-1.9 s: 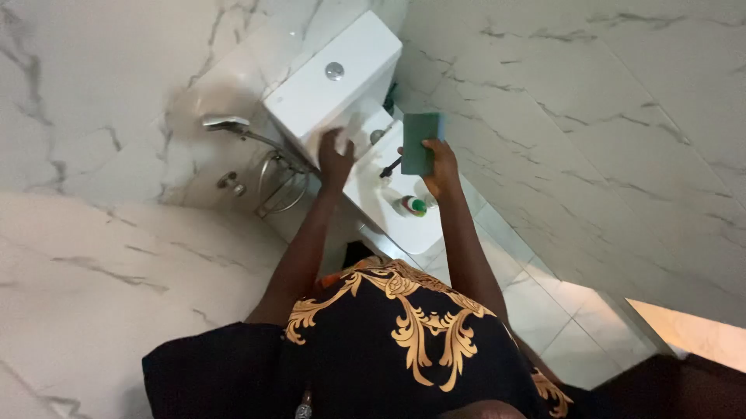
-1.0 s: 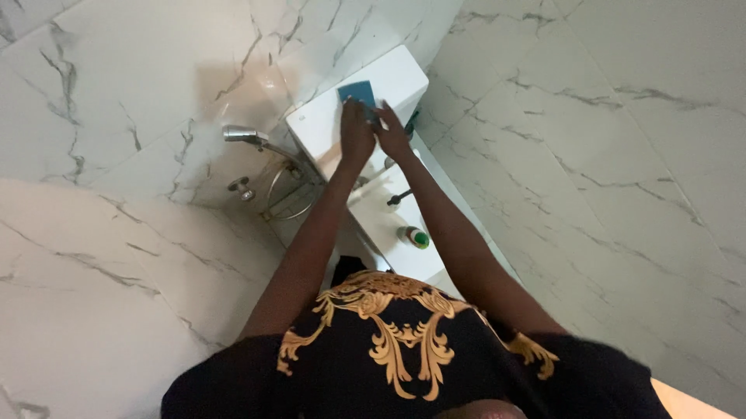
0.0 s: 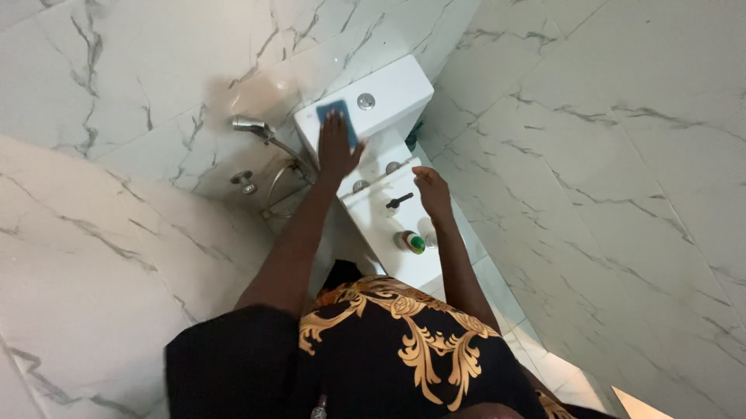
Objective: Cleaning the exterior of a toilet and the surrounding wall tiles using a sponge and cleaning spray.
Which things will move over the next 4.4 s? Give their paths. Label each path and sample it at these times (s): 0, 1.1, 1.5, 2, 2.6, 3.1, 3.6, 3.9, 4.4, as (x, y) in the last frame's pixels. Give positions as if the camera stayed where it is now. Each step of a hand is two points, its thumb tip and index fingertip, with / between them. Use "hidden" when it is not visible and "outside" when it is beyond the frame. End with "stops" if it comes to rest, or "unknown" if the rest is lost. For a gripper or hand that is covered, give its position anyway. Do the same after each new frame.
blue and green sponge: (337, 122) (322, 125) (335, 85) (335, 113) (335, 99) (325, 96) (332, 91) (321, 108) (328, 104)
left hand: (367, 140)/(341, 113) (345, 142)/(325, 119) (351, 103)/(339, 80) (354, 135)/(340, 107) (353, 124)/(341, 93) (350, 125)/(331, 87) (361, 122)/(338, 82) (348, 138)/(325, 99) (363, 135)/(331, 94)
right hand: (416, 178)/(414, 169) (412, 180)/(406, 177) (413, 182)/(410, 182) (416, 182)/(412, 178) (435, 188)/(430, 188) (433, 189)/(430, 187) (427, 190)/(423, 189) (428, 179)/(423, 178) (434, 186)/(431, 184)

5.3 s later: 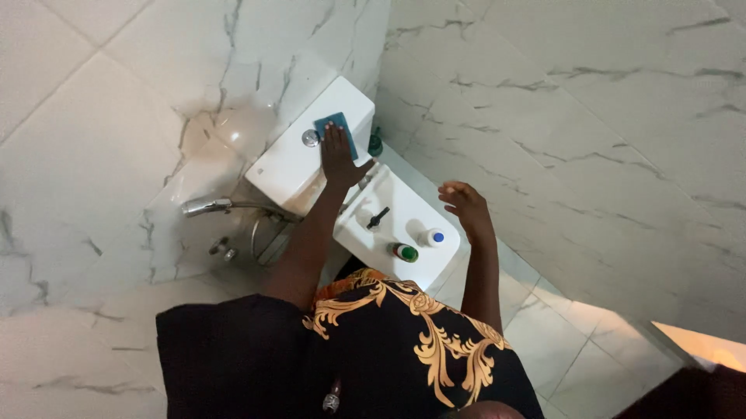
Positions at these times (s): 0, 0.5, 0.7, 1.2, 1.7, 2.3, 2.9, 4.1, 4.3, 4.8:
blue and green sponge: (336, 136) (346, 95) (349, 119) (339, 89) (369, 121) (303, 194) (277, 177) (278, 202) (270, 199) (298, 192)
left hand: (378, 162)/(339, 126) (381, 125)/(350, 84) (377, 152)/(356, 109) (367, 104)/(353, 91) (356, 138)/(367, 121) (319, 218)/(309, 193) (312, 175)/(282, 175) (287, 198)/(290, 191) (273, 197)/(279, 195) (303, 199)/(285, 192)
right hand: (449, 189)/(447, 186) (465, 201)/(460, 198) (465, 198)/(460, 195) (461, 203)/(459, 201) (463, 200)/(459, 197) (460, 204)/(455, 200) (449, 211)/(444, 206) (424, 217)/(417, 213) (426, 223)/(422, 218) (433, 210)/(429, 207)

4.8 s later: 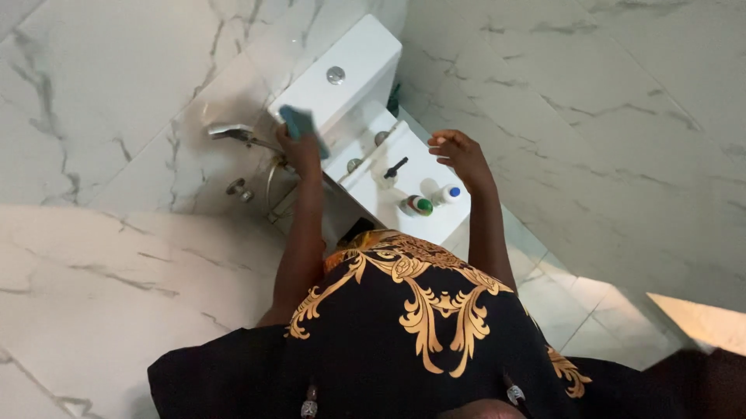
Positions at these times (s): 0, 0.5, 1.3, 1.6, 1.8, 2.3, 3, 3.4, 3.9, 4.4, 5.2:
blue and green sponge: (303, 129) (452, 117) (583, 203) (612, 222) (610, 214) (597, 203) (575, 202) (550, 195) (542, 198) (556, 186) (543, 181)
clear spray bottle with black trigger: (390, 175) (390, 175) (390, 175) (390, 175) (390, 175) (390, 175) (390, 175) (390, 175) (388, 168) (382, 178) (356, 183)
left hand: (308, 137)/(290, 130) (440, 121)/(440, 98) (558, 185)/(554, 179) (504, 173)/(489, 150) (468, 178)/(446, 144) (445, 204)/(431, 172) (418, 193)/(414, 177) (389, 175)/(368, 159) (399, 166)/(379, 153) (365, 150)/(361, 147) (362, 174)/(353, 171)
right hand: (440, 140)/(436, 139) (488, 151)/(482, 145) (592, 212)/(589, 203) (615, 230)/(610, 224) (614, 221)/(608, 215) (603, 208)/(597, 201) (581, 208)/(576, 204) (555, 198)/(551, 197) (547, 199)/(545, 199) (561, 189)/(559, 189) (548, 184)/(544, 184)

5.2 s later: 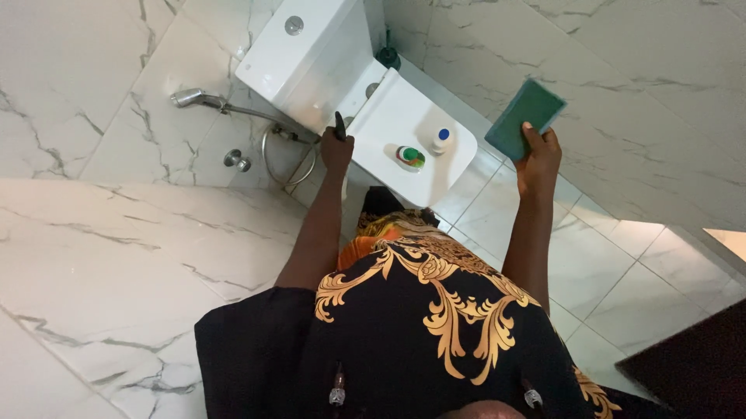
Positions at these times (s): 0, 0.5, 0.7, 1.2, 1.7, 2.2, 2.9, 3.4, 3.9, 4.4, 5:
blue and green sponge: (525, 120) (528, 125) (529, 127) (512, 121) (495, 116) (480, 121) (449, 112) (398, 131) (356, 119) (343, 101) (342, 101)
clear spray bottle with black trigger: (343, 145) (362, 122) (354, 142) (336, 168) (354, 156) (374, 135) (416, 147) stops
left hand: (350, 136)/(341, 134) (376, 114)/(363, 108) (371, 127)/(356, 124) (344, 153)/(329, 149) (355, 138)/(350, 136) (379, 118)/(358, 123) (397, 168)/(374, 146) (369, 132)/(385, 126) (347, 122)/(353, 125) (342, 101)/(339, 99) (347, 95)/(347, 103)
right hand: (529, 123)/(527, 123) (531, 130)/(529, 128) (533, 130)/(533, 130) (516, 123)/(515, 122) (497, 120)/(497, 115) (483, 124)/(485, 121) (456, 118)/(457, 111) (409, 130)/(406, 116) (365, 45)/(365, 21) (360, 42)/(344, 24) (353, 38)/(333, 19)

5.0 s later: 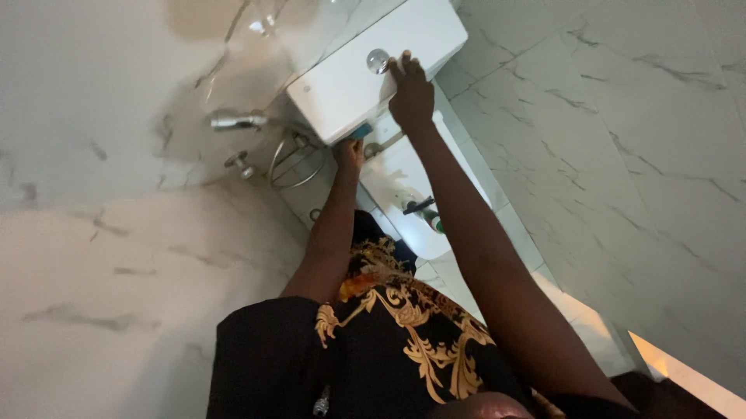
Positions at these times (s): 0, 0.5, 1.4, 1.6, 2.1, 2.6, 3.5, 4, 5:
blue and green sponge: (358, 134) (327, 121) (322, 139) (318, 122) (328, 146) (415, 192) (344, 171) (411, 123) (410, 126)
left hand: (366, 130)/(363, 137) (323, 122)/(319, 119) (345, 147)/(342, 143) (333, 127)/(330, 120) (332, 149)/(319, 141) (402, 184)/(393, 159) (402, 156)/(405, 136) (386, 142)/(390, 120) (389, 148)/(391, 119)
right hand: (402, 89)/(391, 59) (412, 69)/(405, 39) (435, 108)/(425, 77) (431, 103)/(423, 72) (414, 113)/(411, 83) (421, 198)/(415, 184) (327, 181)/(328, 177) (407, 125)/(420, 119) (409, 133)/(414, 127)

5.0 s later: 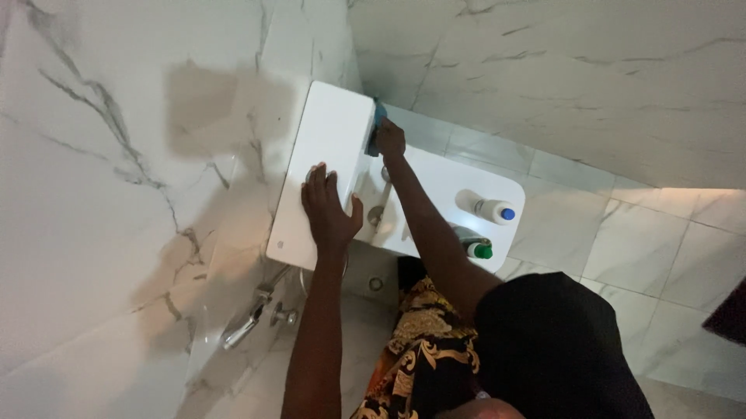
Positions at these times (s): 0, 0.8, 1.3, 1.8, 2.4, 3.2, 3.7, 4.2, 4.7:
blue and green sponge: (377, 126) (389, 134) (389, 158) (398, 145) (391, 164) (387, 213) (402, 155) (417, 149) (388, 221)
right hand: (380, 133)/(381, 123) (384, 148)/(384, 143) (386, 156)/(392, 158) (391, 155)/(390, 149) (381, 174)/(383, 175) (361, 204)/(361, 195) (397, 171)/(399, 167) (408, 160)/(407, 160) (376, 212)/(375, 209)

